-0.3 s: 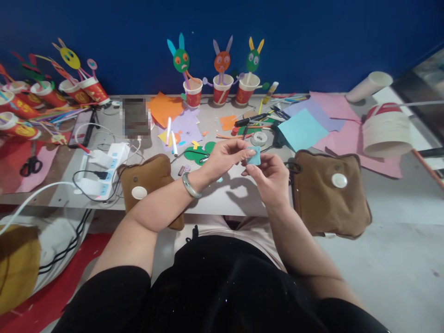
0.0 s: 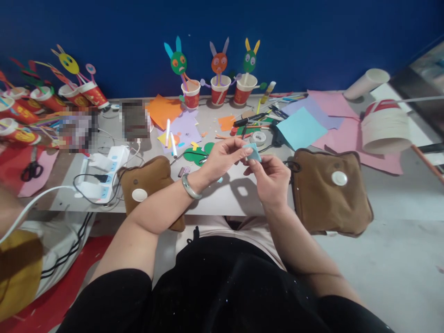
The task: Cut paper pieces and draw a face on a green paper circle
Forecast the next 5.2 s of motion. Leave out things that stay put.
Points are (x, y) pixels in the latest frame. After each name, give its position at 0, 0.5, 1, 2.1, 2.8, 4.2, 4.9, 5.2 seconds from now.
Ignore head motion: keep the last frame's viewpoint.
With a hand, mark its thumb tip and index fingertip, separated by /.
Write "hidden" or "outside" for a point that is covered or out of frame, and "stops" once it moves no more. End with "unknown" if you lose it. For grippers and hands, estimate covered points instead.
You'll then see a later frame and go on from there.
small light blue paper piece: (253, 153) (261, 155) (262, 158) (258, 160) (256, 160) (248, 169) (254, 170) (254, 167)
left hand: (263, 146)/(245, 152) (265, 154)/(245, 155) (266, 160)/(249, 156) (258, 164)/(257, 161) (263, 165)/(256, 164) (255, 157)/(249, 164) (268, 172)/(248, 171) (260, 162)/(246, 167)
right hand: (248, 158)/(253, 163) (261, 157)/(266, 162) (262, 159)/(268, 165) (258, 162)/(256, 164) (259, 163)/(255, 162) (250, 168)/(255, 175) (255, 162)/(261, 171) (260, 162)/(265, 173)

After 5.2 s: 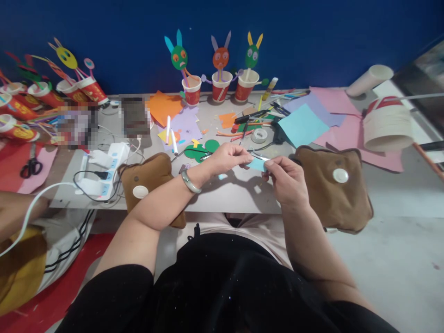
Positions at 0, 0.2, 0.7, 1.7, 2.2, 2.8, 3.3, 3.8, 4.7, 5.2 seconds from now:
small light blue paper piece: (256, 164) (255, 164) (255, 167) (255, 166) (255, 165) (256, 167) (257, 170) (260, 170) (263, 159) (264, 158)
left hand: (262, 159)/(248, 164) (255, 157)/(248, 163) (258, 162)/(251, 165) (258, 167)/(251, 164) (247, 160)/(253, 159) (248, 162)/(255, 162) (248, 163)/(253, 163) (249, 165)/(254, 164) (273, 158)/(256, 162) (272, 161)/(258, 163)
right hand: (261, 159)/(267, 170) (261, 159)/(265, 170) (257, 162)/(260, 174) (253, 165)/(261, 170) (259, 166)/(261, 166) (261, 173)/(259, 172) (256, 178)/(258, 178) (259, 174)/(261, 171) (260, 165)/(273, 163) (268, 164)/(271, 166)

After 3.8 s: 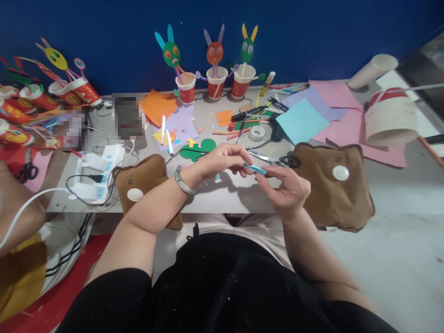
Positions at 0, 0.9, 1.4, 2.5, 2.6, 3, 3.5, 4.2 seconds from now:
small light blue paper piece: (256, 169) (258, 159) (259, 158) (253, 159) (252, 159) (253, 159) (251, 158) (249, 158)
left hand: (245, 164)/(250, 164) (268, 158)/(252, 162) (266, 162)/(254, 163) (270, 166)/(257, 165) (269, 166)/(256, 165) (272, 165)/(255, 164) (275, 163)/(256, 163) (256, 165)/(252, 163)
right hand: (256, 173)/(257, 171) (255, 165)/(269, 162) (264, 163)/(268, 166) (262, 160)/(266, 169) (262, 160)/(266, 169) (261, 161)/(265, 168) (259, 161)/(262, 167) (250, 164)/(262, 169)

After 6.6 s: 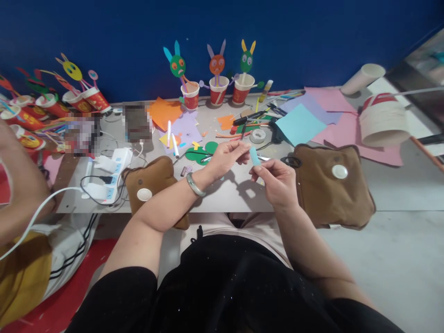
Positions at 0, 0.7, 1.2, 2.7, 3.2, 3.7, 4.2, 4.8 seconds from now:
small light blue paper piece: (255, 156) (252, 153) (251, 153) (253, 154) (250, 149) (246, 144) (247, 145) (249, 146)
black-handled scissors: (273, 160) (273, 160) (273, 160) (273, 160) (273, 160) (275, 165) (267, 169) (257, 173)
left hand: (261, 139)/(248, 156) (263, 146)/(242, 156) (261, 141)/(240, 151) (245, 128)/(237, 143) (267, 151)/(245, 159) (259, 146)/(241, 148) (263, 142)/(242, 149) (269, 141)/(244, 153)
right hand: (252, 165)/(257, 172) (242, 156)/(247, 160) (245, 157)/(253, 165) (251, 161)/(256, 169) (255, 161)/(253, 170) (284, 175)/(283, 164) (270, 179)/(273, 178) (251, 193)/(256, 188)

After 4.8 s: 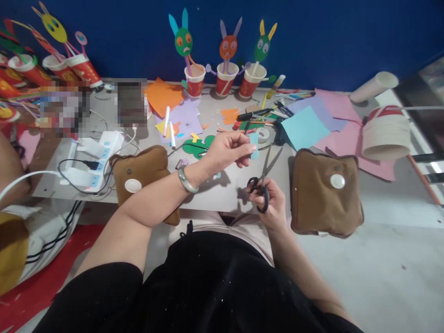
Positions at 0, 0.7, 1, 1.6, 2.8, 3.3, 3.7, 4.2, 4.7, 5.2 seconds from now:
small light blue paper piece: (254, 145) (255, 150) (256, 150) (255, 150) (256, 150) (260, 162) (260, 160) (267, 168) (266, 169) (265, 171)
black-handled scissors: (263, 178) (253, 174) (253, 175) (252, 175) (255, 176) (286, 168) (300, 161) (306, 163) (304, 163) (301, 164)
left hand: (277, 142)/(247, 151) (276, 148)/(248, 153) (272, 149)/(248, 154) (276, 148)/(248, 154) (276, 149)/(248, 155) (278, 159)/(254, 164) (280, 163)/(252, 161) (276, 175)/(255, 169) (258, 172)/(253, 171) (260, 176)/(256, 171)
right hand: (248, 194)/(253, 189) (247, 197)/(251, 191) (245, 195)/(252, 191) (248, 197)/(253, 193) (245, 187)/(254, 194) (257, 179)/(266, 178) (257, 166)/(273, 167) (257, 169)/(277, 167) (256, 168)/(280, 167) (258, 173)/(282, 170)

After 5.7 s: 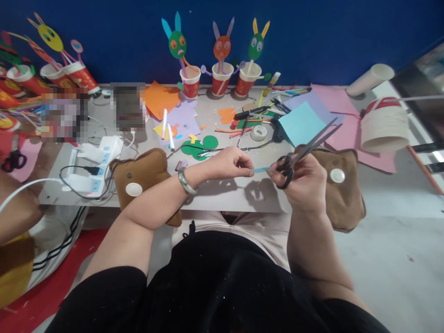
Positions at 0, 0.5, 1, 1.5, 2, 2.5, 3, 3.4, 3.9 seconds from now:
small light blue paper piece: (261, 170) (258, 171) (253, 146) (251, 141) (251, 141) (250, 141) (251, 141) (251, 142) (253, 147)
black-handled scissors: (297, 158) (293, 157) (282, 171) (256, 190) (254, 189) (253, 190) (253, 190) (255, 188) (259, 184)
left hand: (256, 176)/(247, 177) (266, 181)/(250, 178) (270, 146)/(250, 150) (249, 134)/(246, 141) (256, 129)/(247, 142) (252, 130)/(246, 142) (256, 132)/(247, 143) (253, 136)/(248, 143) (259, 139)/(246, 150)
right hand: (260, 169)/(282, 166) (254, 168)/(274, 166) (270, 190)/(262, 179) (253, 211)/(241, 196) (249, 208)/(240, 196) (248, 207)/(239, 197) (248, 206)/(239, 198) (252, 204)/(242, 196) (263, 200)/(247, 197)

